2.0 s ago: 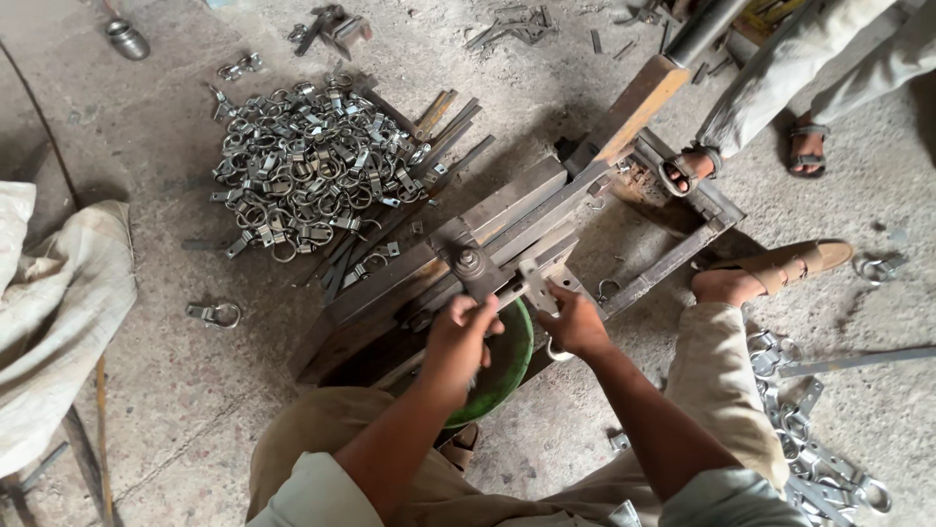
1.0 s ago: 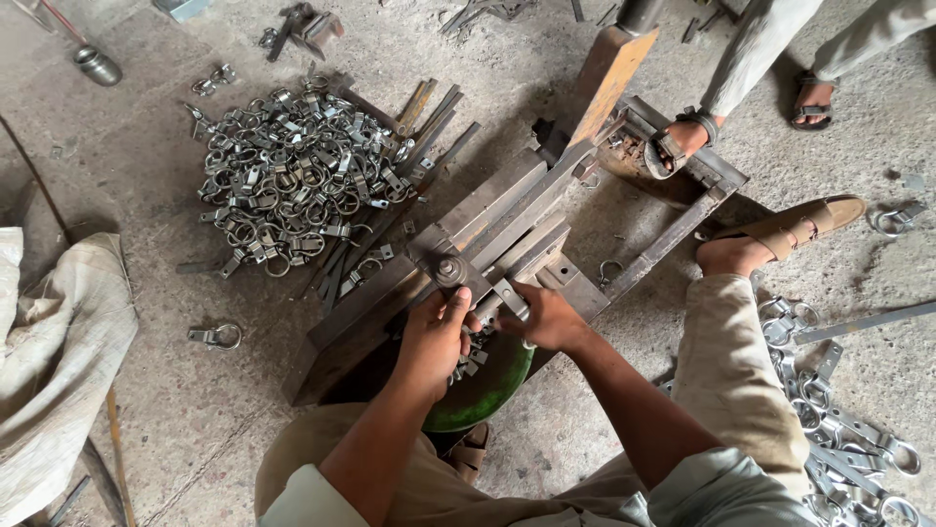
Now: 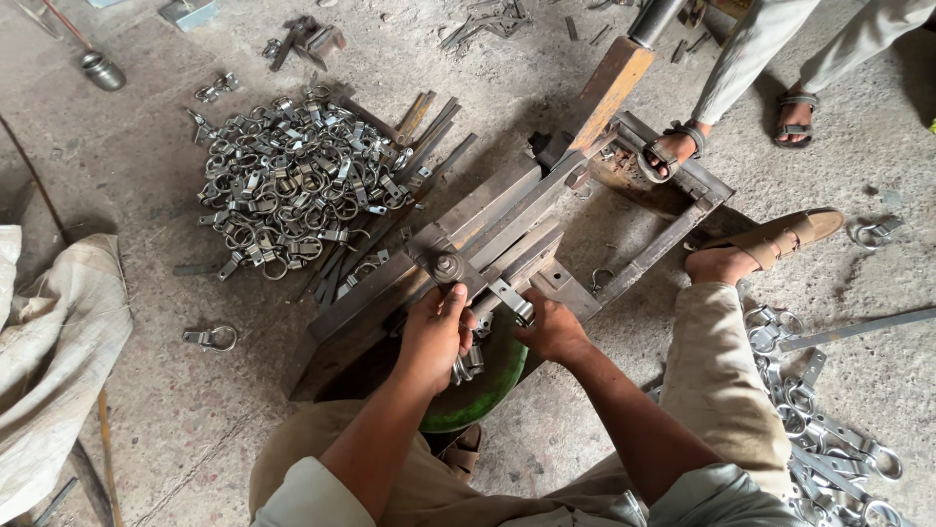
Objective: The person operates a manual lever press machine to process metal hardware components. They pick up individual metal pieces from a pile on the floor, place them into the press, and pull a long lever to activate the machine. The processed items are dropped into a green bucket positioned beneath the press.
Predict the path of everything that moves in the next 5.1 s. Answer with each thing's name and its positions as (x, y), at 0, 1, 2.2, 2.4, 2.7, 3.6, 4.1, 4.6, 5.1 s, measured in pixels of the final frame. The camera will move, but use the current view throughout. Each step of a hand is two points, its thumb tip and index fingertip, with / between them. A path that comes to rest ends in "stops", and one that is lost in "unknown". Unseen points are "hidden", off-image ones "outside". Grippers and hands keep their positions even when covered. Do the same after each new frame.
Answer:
metal ring bracket: (512, 302) (526, 273) (506, 293) (508, 293) (508, 294) hidden hidden hidden hidden
metal ring bracket: hidden hidden hidden hidden hidden (494, 360) (525, 327) (519, 279) (508, 293)
left hand: (460, 287)/(468, 302) (460, 287)/(468, 304) (471, 288)/(478, 304) (467, 287)/(476, 302) (468, 289)/(477, 304) (501, 328)/(491, 310) (486, 315)/(476, 302) (456, 286)/(460, 293) (462, 286)/(467, 295)
right hand: (513, 332)/(526, 293) (525, 304)/(544, 272) (500, 315)/(515, 279) (502, 316)/(516, 277) (501, 317)/(516, 280) (500, 327)/(490, 335) (511, 322)/(514, 307) (508, 302)/(522, 268) (499, 314)/(510, 275)

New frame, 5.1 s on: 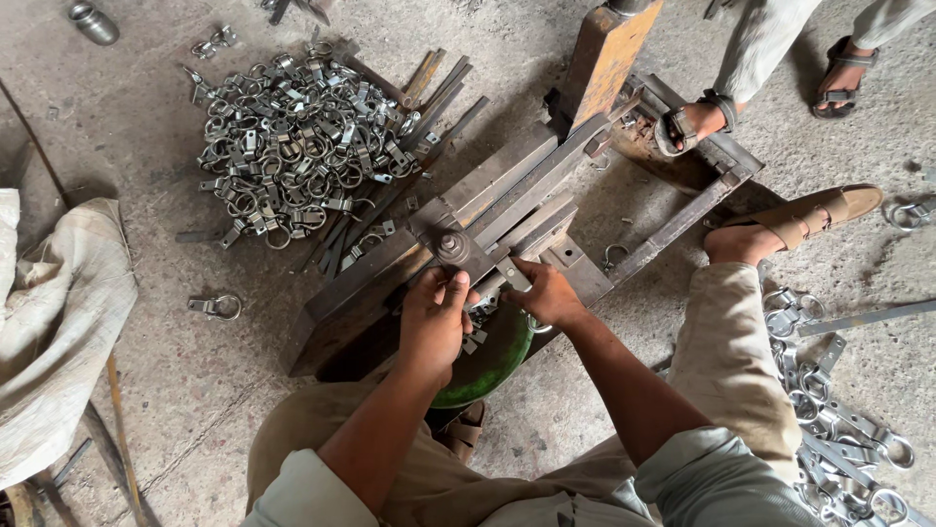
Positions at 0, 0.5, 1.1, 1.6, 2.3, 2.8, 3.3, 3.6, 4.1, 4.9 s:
metal ring bracket: (515, 277) (522, 277) (550, 243) (532, 247) (510, 273) (528, 273) (510, 52) hidden hidden hidden
metal ring bracket: hidden hidden hidden hidden hidden hidden hidden hidden (549, 294) (511, 285)
left hand: (463, 273)/(468, 282) (466, 275)/(470, 288) (460, 272)/(465, 286) (466, 272)/(470, 286) (467, 274)/(471, 285) (466, 275)/(471, 288) (495, 286)/(505, 294) (517, 315)/(523, 318) (491, 314)/(491, 333) (463, 266)/(471, 274)
right hand: (505, 299)/(518, 258) (510, 308)/(530, 264) (541, 278)/(567, 246) (519, 277)/(541, 251) (499, 298)/(516, 259) (521, 293)/(535, 271) (574, 207)/(591, 162) (521, 312)/(507, 329) (539, 295)/(547, 284) (504, 301)/(518, 271)

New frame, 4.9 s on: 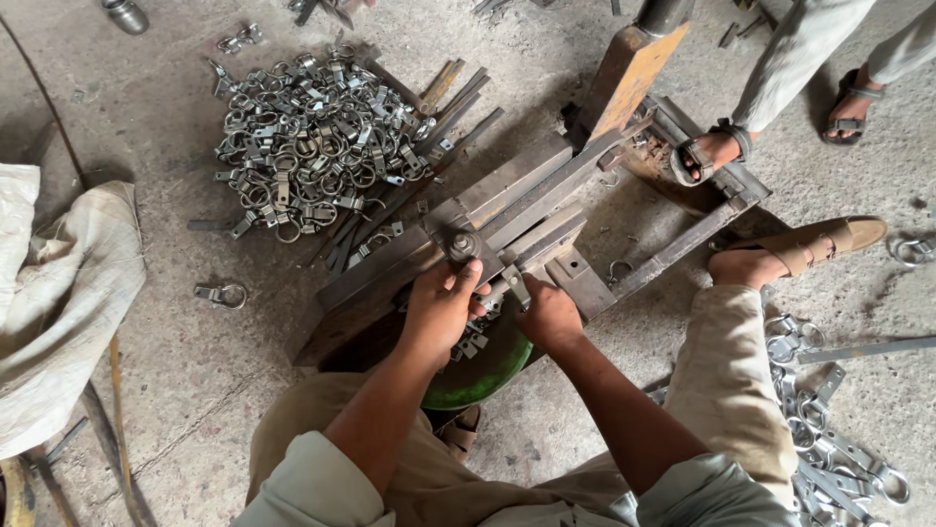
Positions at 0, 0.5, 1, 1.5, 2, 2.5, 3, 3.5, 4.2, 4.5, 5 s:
metal ring bracket: (518, 288) (527, 289) (555, 255) (533, 262) (519, 280) (518, 281) (643, 297) hidden hidden hidden hidden
left hand: (476, 263)/(482, 272) (475, 268)/(480, 284) (472, 266)/(476, 281) (477, 267)/(481, 280) (483, 268)/(485, 283) (483, 270)/(484, 288) (516, 312)/(501, 314) (510, 381)/(506, 352) (646, 420)/(648, 407) (668, 419)/(669, 411) (653, 409)/(656, 404)
right hand: (510, 303)/(525, 276) (526, 322)/(536, 288) (548, 289)/(574, 262) (524, 289)/(542, 265) (508, 298)/(524, 270) (508, 302)/(525, 271) (613, 275)/(615, 279) (635, 283)/(641, 256) (763, 515)/(789, 513) outside outside

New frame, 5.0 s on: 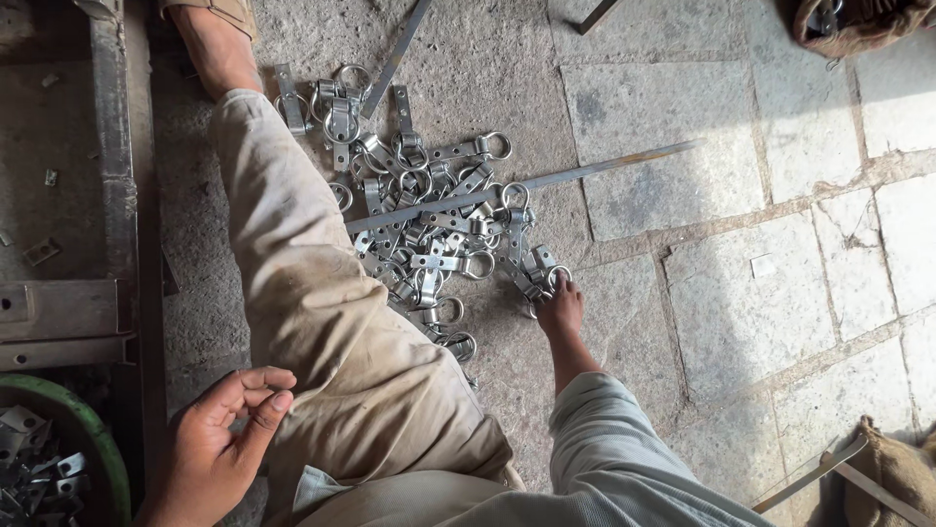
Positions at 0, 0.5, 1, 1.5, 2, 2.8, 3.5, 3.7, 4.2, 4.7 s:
bunch of metal ring brackets: (537, 281) (535, 279) (543, 270) (294, 301) (134, 445) (151, 423) (141, 449) (136, 454) (265, 468) (111, 489)
left hand: (283, 403)/(288, 387) (289, 392)/(296, 376) (281, 397)/(289, 381) (256, 369)/(256, 286) (9, 499)/(73, 455) (59, 473)/(120, 439) (55, 481)/(117, 461) (44, 495)/(111, 460) (153, 523)/(251, 409) outside/(91, 497)
right hand: (532, 298)/(557, 268) (537, 296)/(563, 261) (563, 272)/(599, 244) (314, 296)/(302, 231) (485, 219)/(506, 172) (481, 260)/(500, 193) (494, 299)/(494, 247) (507, 282)/(521, 229) (271, 408)/(233, 329) (466, 290)/(460, 226)

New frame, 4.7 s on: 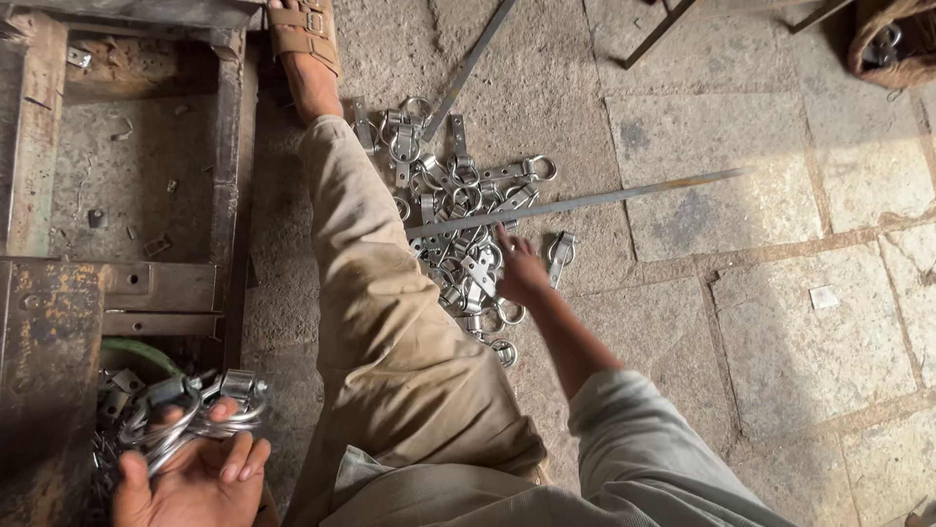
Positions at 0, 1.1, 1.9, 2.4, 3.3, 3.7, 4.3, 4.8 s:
bunch of metal ring brackets: (190, 410) (211, 412) (144, 415) outside (23, 454) outside outside outside
left hand: (115, 462)/(172, 420) (127, 460)/(184, 420) (86, 434)/(132, 397) outside outside/(11, 340) outside outside outside
right hand: (496, 287)/(492, 226) (488, 296)/(490, 253) (502, 294)/(502, 257) (419, 237)/(408, 159) outside outside (41, 390)/(18, 370) (150, 212)/(157, 177)

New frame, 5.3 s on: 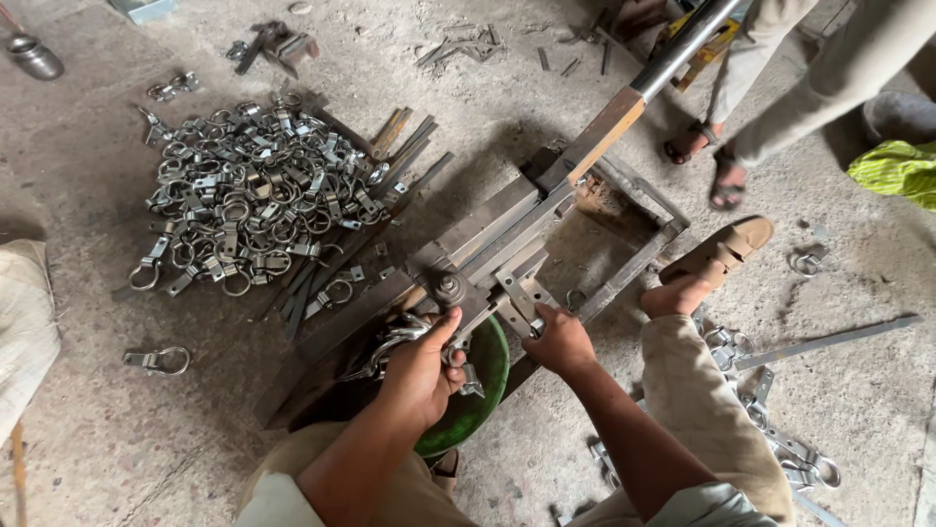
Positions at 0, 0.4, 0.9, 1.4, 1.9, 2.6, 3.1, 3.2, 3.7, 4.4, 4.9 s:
bunch of metal ring brackets: (417, 351) (417, 350) (421, 348) (423, 343) (421, 341) (420, 344) (422, 344) (425, 341) (422, 341) (417, 332) (405, 347)
metal ring bracket: (522, 305) (519, 300) (506, 326) (505, 331) (501, 321) (518, 292) (496, 320) (495, 318) (495, 318) (591, 231) hidden
right hand: (526, 341)/(538, 305) (526, 339)/(538, 302) (502, 352)/(514, 318) (502, 356)/(511, 316) (501, 353)/(511, 314) (515, 318)/(530, 289) (486, 334)/(501, 301) (484, 335)/(500, 303) (483, 340)/(501, 307) (611, 267)/(600, 255) (491, 334)/(470, 358)

